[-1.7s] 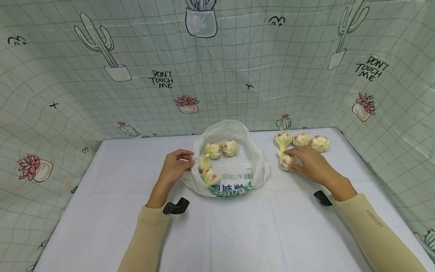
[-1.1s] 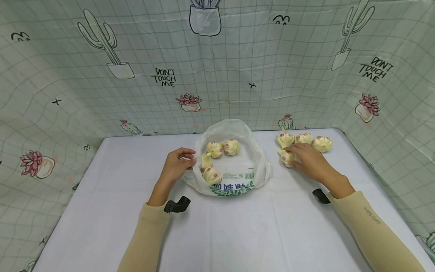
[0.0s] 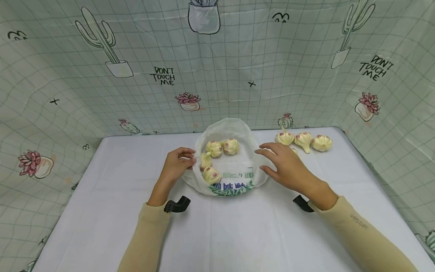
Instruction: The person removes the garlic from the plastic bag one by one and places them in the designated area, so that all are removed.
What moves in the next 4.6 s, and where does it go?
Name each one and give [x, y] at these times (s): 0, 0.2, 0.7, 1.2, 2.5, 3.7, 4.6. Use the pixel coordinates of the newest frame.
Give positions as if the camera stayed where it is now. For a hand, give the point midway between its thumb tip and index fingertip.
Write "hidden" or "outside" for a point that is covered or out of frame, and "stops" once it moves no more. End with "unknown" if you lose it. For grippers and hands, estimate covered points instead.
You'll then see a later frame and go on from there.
cream garlic bulb with purple streaks: [212, 175] [212, 175] [212, 175] [211, 175] [222, 167] [290, 155] [317, 156]
right hand: [259, 159] [247, 165] [224, 172] [215, 172] [225, 166] [293, 154] [318, 156]

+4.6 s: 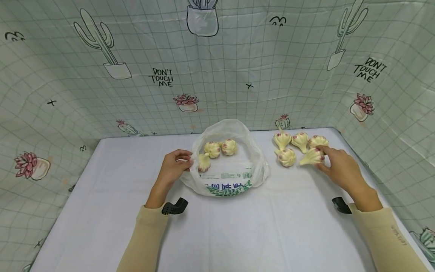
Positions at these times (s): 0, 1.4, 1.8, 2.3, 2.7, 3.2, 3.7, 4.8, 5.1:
cream garlic bulb with purple streaks: [229, 147] [229, 147] [229, 147] [229, 147] [229, 147] [229, 147] [228, 148] [229, 152] [232, 157]
right hand: [315, 156] [308, 157] [310, 154] [287, 151] [261, 150] [237, 148] [231, 148] [232, 151] [234, 154]

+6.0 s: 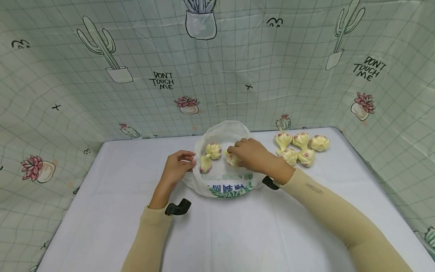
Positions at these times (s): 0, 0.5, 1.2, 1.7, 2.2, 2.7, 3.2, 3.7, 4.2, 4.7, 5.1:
cream garlic bulb with purple streaks: [233, 158] [251, 152] [292, 156] [317, 157] [328, 158] [327, 162] [324, 161] stops
right hand: [235, 159] [253, 153] [296, 156] [318, 158] [328, 158] [327, 161] [325, 159] [323, 157] [307, 154] [265, 164] [239, 167]

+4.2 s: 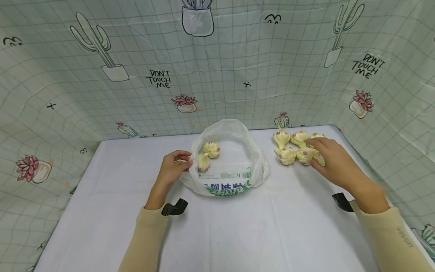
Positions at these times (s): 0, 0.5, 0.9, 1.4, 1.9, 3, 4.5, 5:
cream garlic bulb with purple streaks: [204, 162] [204, 162] [204, 162] [204, 162] [204, 162] [207, 168] [222, 171] [232, 158]
right hand: [306, 152] [264, 162] [237, 166] [217, 164] [208, 159] [210, 167] [221, 171] [230, 158]

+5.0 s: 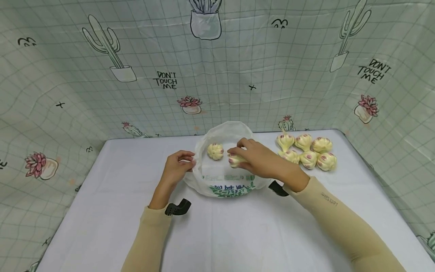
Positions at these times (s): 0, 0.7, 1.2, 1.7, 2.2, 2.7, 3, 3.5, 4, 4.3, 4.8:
cream garlic bulb with purple streaks: [236, 160] [274, 155] [291, 166] [291, 173] [289, 174] [287, 172] stops
right hand: [235, 159] [272, 155] [288, 165] [289, 172] [288, 174] [286, 172] [287, 172] [285, 171] [283, 170] [272, 167] [244, 159]

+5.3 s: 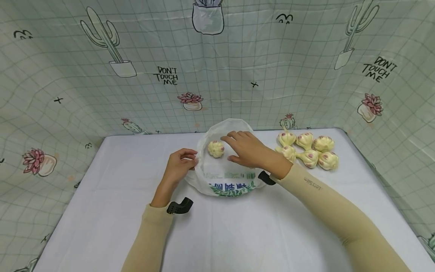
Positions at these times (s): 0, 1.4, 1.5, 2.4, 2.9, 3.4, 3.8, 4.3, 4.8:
cream garlic bulb with purple streaks: [216, 149] [214, 150] [214, 150] [232, 151] [257, 152] [283, 158] [305, 162] [317, 169] [316, 175]
right hand: [226, 149] [215, 147] [216, 148] [234, 152] [258, 152] [285, 159] [306, 163] [318, 170] [316, 175]

